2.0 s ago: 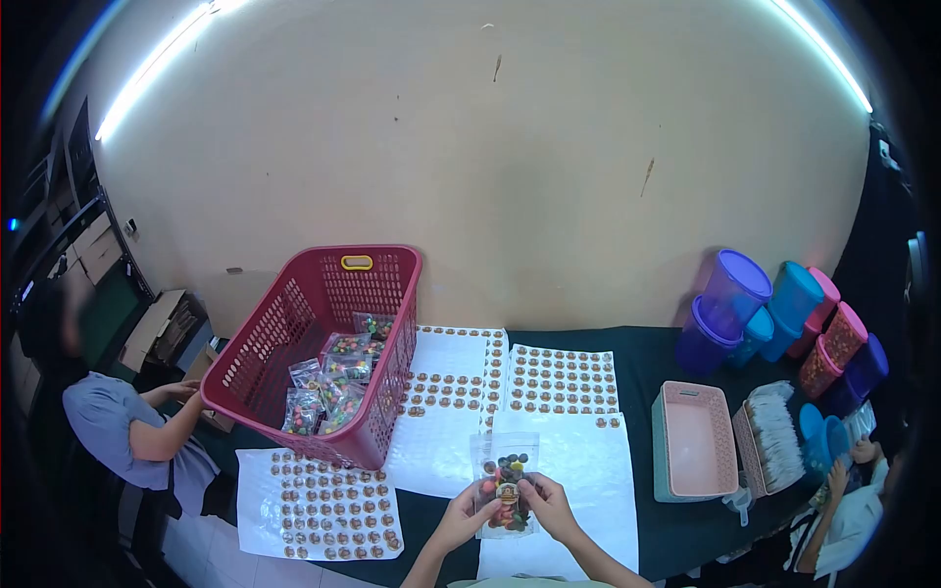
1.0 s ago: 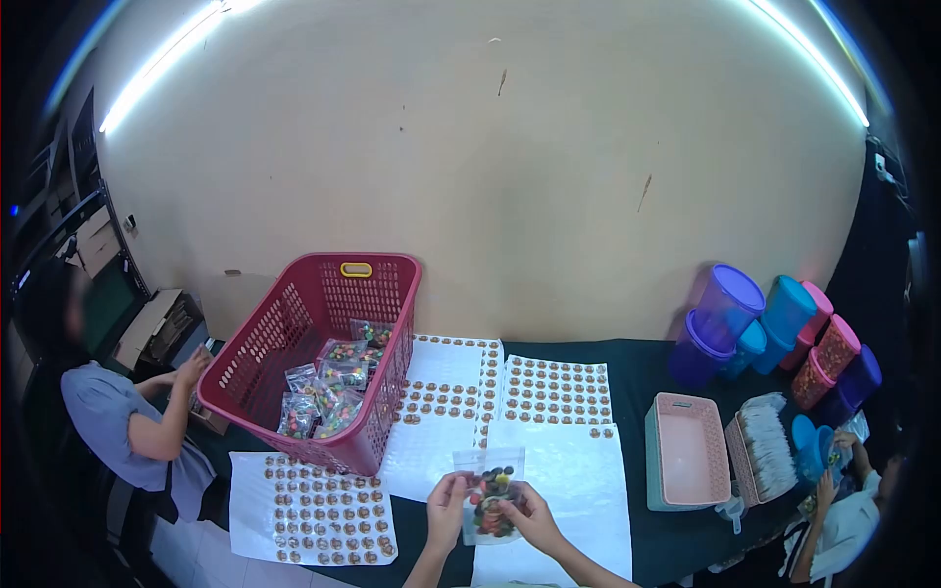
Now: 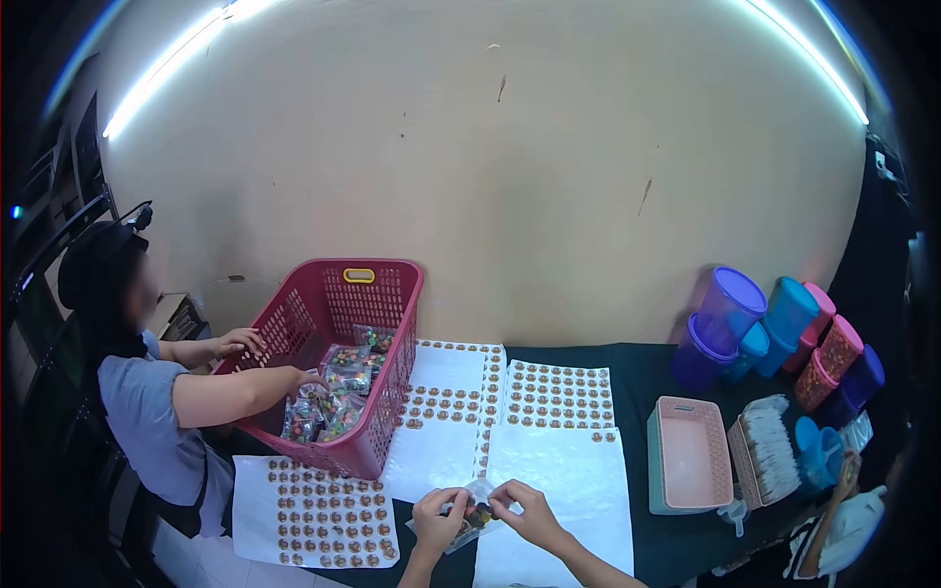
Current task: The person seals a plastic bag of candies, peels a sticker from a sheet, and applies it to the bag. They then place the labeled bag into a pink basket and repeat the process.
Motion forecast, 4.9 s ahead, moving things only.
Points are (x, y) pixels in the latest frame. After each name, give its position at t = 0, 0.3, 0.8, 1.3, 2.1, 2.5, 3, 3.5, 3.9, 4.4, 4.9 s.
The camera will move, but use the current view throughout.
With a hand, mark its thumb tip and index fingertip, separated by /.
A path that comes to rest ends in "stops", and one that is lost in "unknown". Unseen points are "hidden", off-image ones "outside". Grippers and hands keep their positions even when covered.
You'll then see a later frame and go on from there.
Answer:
clear bag of colorful candies: (468, 517) (468, 518) (465, 535) (472, 523) (470, 519) (470, 523) (478, 499) (489, 502) (462, 522) (411, 543) (497, 511)
left hand: (465, 494)/(463, 492) (469, 494)/(469, 493) (479, 500)/(479, 495) (479, 503)/(480, 499) (461, 493)/(466, 492) (467, 501)/(467, 498) (485, 507)/(454, 475) (479, 509)/(481, 500) (463, 524)/(461, 520) (385, 521)/(388, 521) (506, 547)/(484, 510)
right hand: (493, 505)/(495, 502) (492, 502)/(497, 500) (486, 514)/(489, 510) (492, 510)/(495, 507) (496, 506)/(498, 505) (496, 509)/(499, 508) (509, 496)/(515, 499) (492, 514)/(506, 494) (469, 534)/(485, 531) (429, 557)/(449, 553) (533, 513)/(528, 515)

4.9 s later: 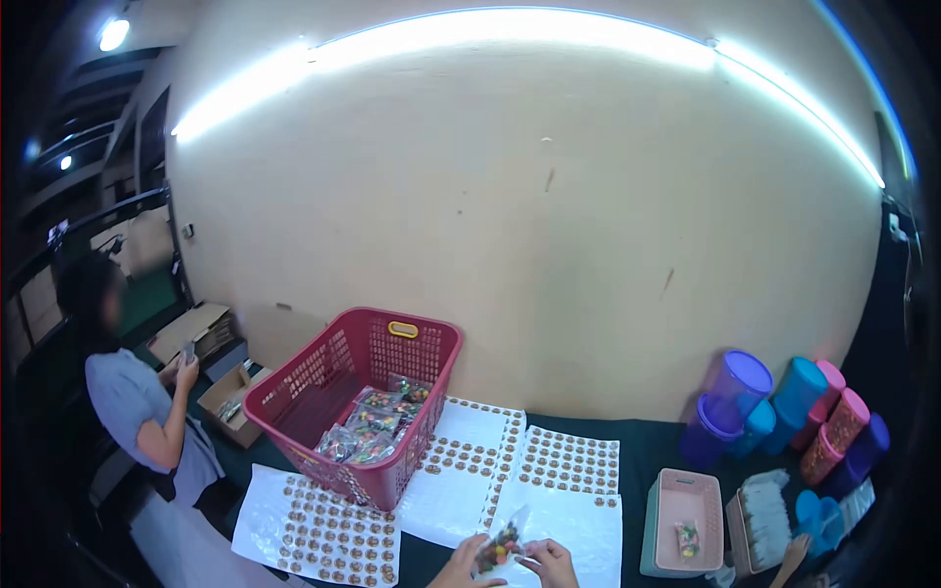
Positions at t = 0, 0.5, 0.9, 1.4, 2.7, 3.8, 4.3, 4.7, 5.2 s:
clear bag of colorful candies: (500, 545) (535, 560) (397, 459) (353, 444) stops
clear bag of colorful candies: (687, 538) (687, 538) (687, 538) (692, 524) (526, 509) (534, 506) (560, 515) (567, 519) (551, 507)
round brown sticker: (598, 501) (598, 501) (598, 501) (598, 501) (598, 501) (600, 502) (592, 506) (569, 529) (566, 545)
left hand: (502, 577)/(489, 543) (515, 568)/(513, 553) (384, 489)/(393, 491) (388, 483)/(378, 471) (514, 522)/(519, 527) (523, 525)/(528, 530) (549, 533)/(538, 519) (548, 534)/(539, 520) (526, 523)/(520, 509)
right hand: (532, 548)/(527, 549) (582, 559)/(571, 558) (676, 544)/(673, 541) (679, 547)/(699, 537) (595, 520)/(596, 511) (602, 501)/(607, 506) (597, 508)/(599, 503) (580, 529)/(576, 524) (580, 542)/(577, 539)

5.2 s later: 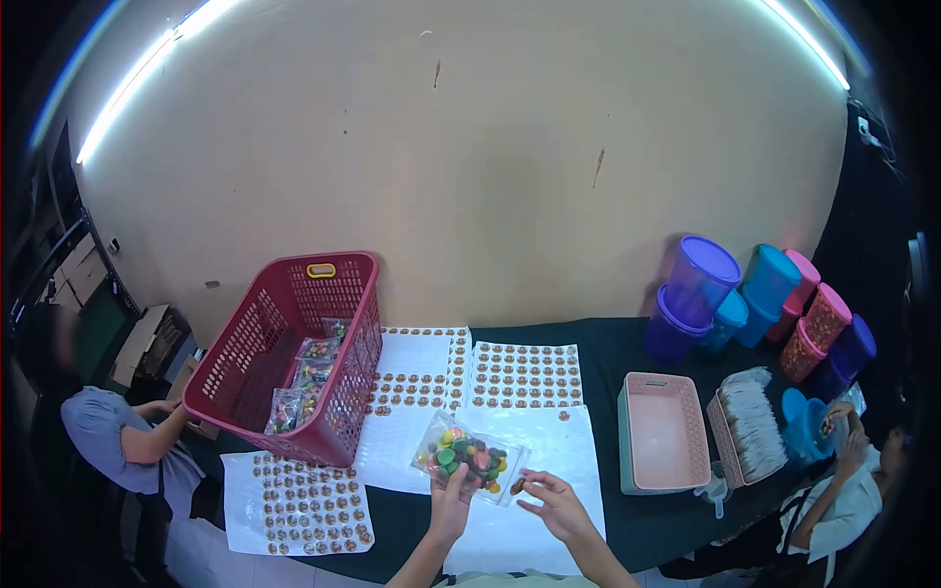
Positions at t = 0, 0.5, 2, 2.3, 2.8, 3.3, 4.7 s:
clear bag of colorful candies: (469, 457) (508, 449) (516, 481) (515, 479) (511, 476) stops
round brown sticker: (518, 487) (542, 469) (520, 489) (520, 489) (517, 486) (524, 477) (505, 484)
left hand: (463, 468)/(455, 452) (457, 475)/(505, 496) (508, 486)/(499, 463) (513, 491)/(498, 461) (510, 487)/(495, 457) (496, 473)/(485, 451) (503, 488)/(488, 456)
right hand: (531, 483)/(528, 479) (550, 469)/(548, 466) (531, 491)/(539, 474) (528, 491)/(538, 472) (549, 480)/(557, 472) (535, 481)/(535, 478) (516, 485)/(533, 452)

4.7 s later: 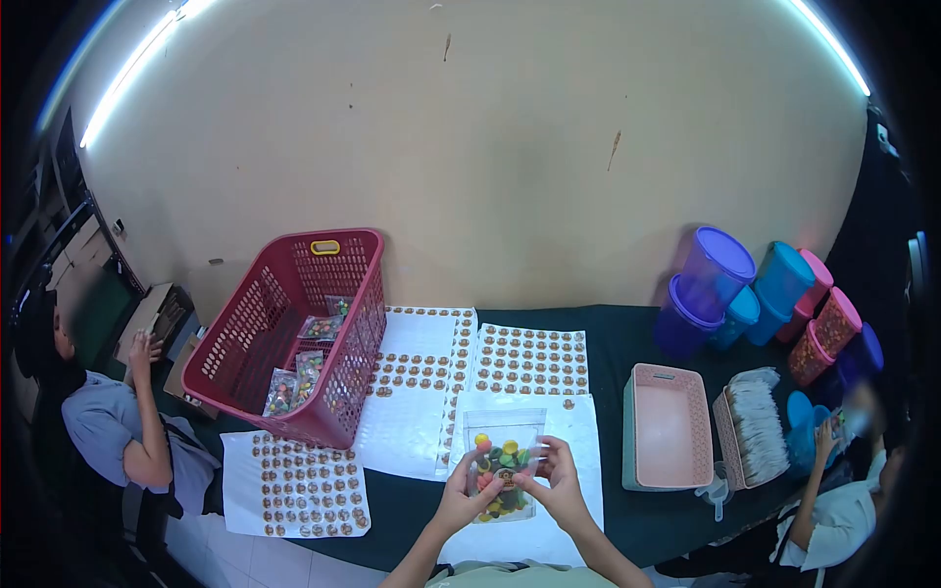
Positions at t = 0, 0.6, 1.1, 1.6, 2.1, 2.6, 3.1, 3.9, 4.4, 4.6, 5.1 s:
left hand: (501, 483)/(488, 448) (499, 481)/(491, 452) (505, 486)/(502, 467) (516, 498)/(509, 471) (511, 485)/(501, 464) (504, 484)/(503, 464) (503, 482)/(498, 466) (499, 483)/(492, 471) (500, 490)/(492, 481) (499, 487)/(493, 482) (469, 467)/(476, 465)
right hand: (515, 480)/(535, 446) (516, 484)/(525, 462) (515, 486)/(529, 463) (518, 485)/(532, 470) (517, 490)/(528, 467) (524, 477)/(528, 462) (519, 482)/(531, 458) (512, 489)/(523, 463) (512, 485)/(519, 469) stops

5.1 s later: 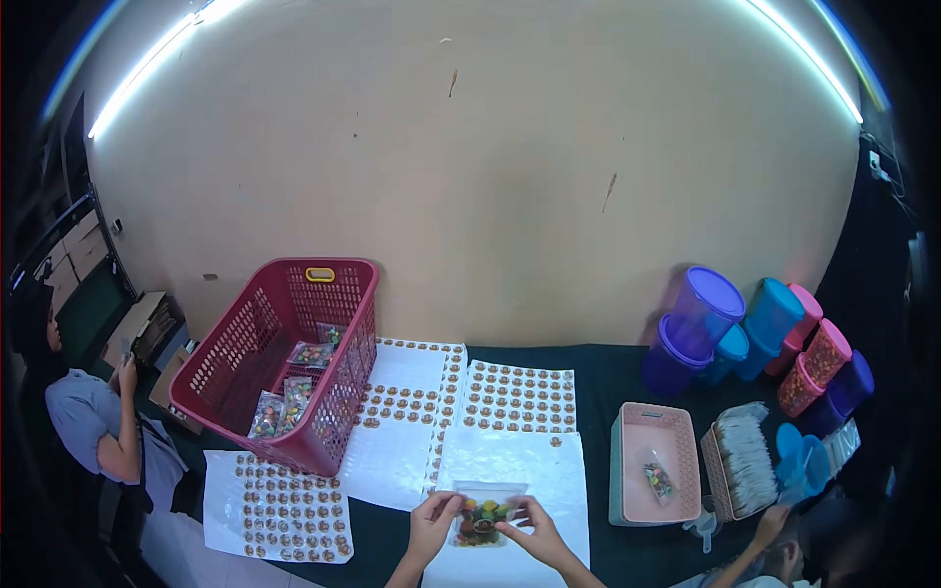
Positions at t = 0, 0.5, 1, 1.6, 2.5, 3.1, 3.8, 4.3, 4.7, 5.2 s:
clear bag of colorful candies: (487, 516) (473, 523) (486, 505) (478, 521) (494, 497) (262, 402) (271, 415) stops
clear bag of colorful candies: (657, 478) (657, 478) (657, 478) (657, 478) (657, 478) (657, 478) (656, 474) (608, 436) (483, 488) (481, 494)
left hand: (457, 500)/(464, 499) (464, 504)/(465, 503) (458, 500)/(447, 481) (481, 523)/(483, 514) (492, 531)/(481, 496) (280, 427)/(267, 408) (521, 550)/(519, 535) (521, 527)/(502, 496) (479, 496)/(480, 491) (475, 497)/(489, 508)
right hand: (498, 525)/(508, 507) (494, 518)/(496, 514) (509, 505)/(513, 504) (490, 528)/(500, 522) (540, 496)/(534, 498) (570, 532)/(577, 527) (650, 492)/(667, 480) (591, 473)/(596, 463) (504, 486)/(498, 464) (546, 462)/(556, 442)

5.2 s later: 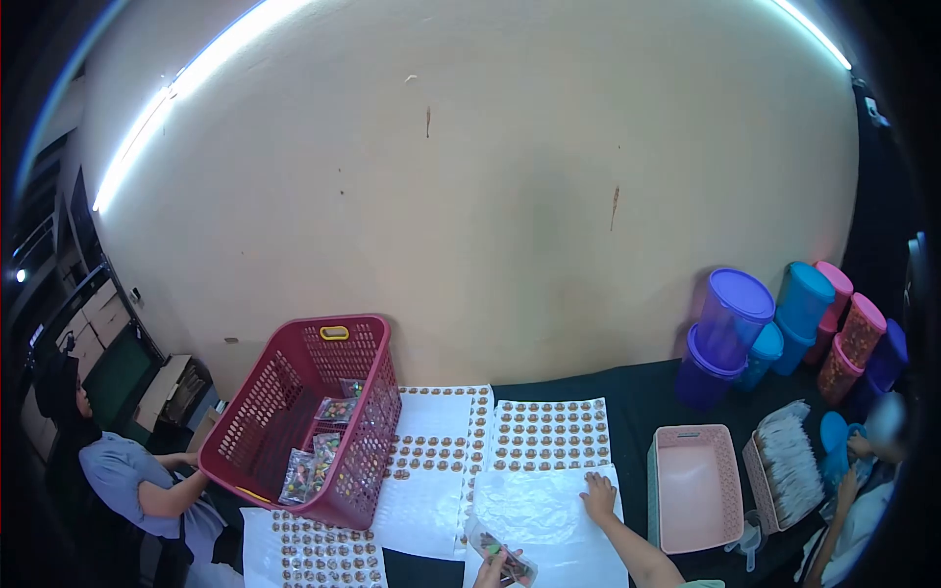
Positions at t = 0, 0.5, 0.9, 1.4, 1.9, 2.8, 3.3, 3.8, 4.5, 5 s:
clear bag of colorful candies: (498, 554) (499, 554) (491, 548) (521, 563) (527, 583) outside outside outside outside outside
round brown sticker: (591, 476) (590, 476) (563, 526) (557, 556) (538, 576) (536, 576) (527, 573) (531, 579) stops
left hand: (500, 549)/(517, 558) (500, 552)/(519, 553) (498, 553)/(511, 550) (534, 566)/(534, 555) (530, 568)/(537, 561) (525, 568)/(524, 541) (518, 568)/(517, 546) (526, 571)/(525, 551) (526, 576)/(528, 554) (523, 574)/(525, 563)
right hand: (581, 497)/(590, 477) (589, 481)/(586, 479) (564, 524)/(566, 524) (565, 555)/(566, 546) (543, 572)/(546, 567) (544, 567)/(546, 564) (544, 564)/(565, 557) (535, 572)/(547, 562) (535, 571)/(547, 559) (533, 570)/(534, 559)

